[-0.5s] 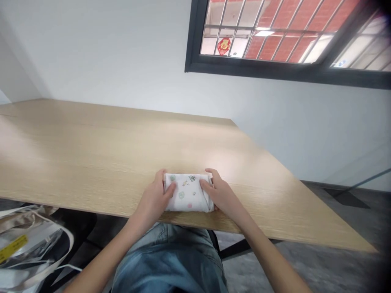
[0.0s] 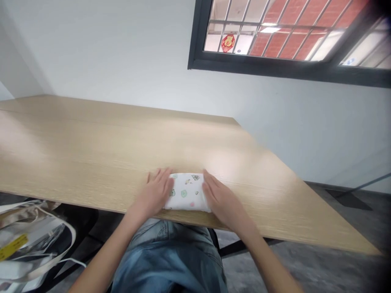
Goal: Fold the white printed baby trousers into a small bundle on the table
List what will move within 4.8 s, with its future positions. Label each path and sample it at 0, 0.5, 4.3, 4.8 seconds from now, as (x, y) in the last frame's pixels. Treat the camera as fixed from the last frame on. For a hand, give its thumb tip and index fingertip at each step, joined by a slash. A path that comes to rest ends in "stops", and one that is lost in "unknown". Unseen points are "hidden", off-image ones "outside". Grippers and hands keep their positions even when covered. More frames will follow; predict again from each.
white printed baby trousers: (187, 192) (191, 191) (208, 193) (188, 194)
left hand: (171, 182)/(172, 171) (180, 170)/(180, 179) (163, 138)/(184, 139) (165, 165)/(162, 162)
right hand: (205, 183)/(202, 173) (198, 216)/(191, 223) (277, 175)/(250, 163) (199, 165)/(196, 158)

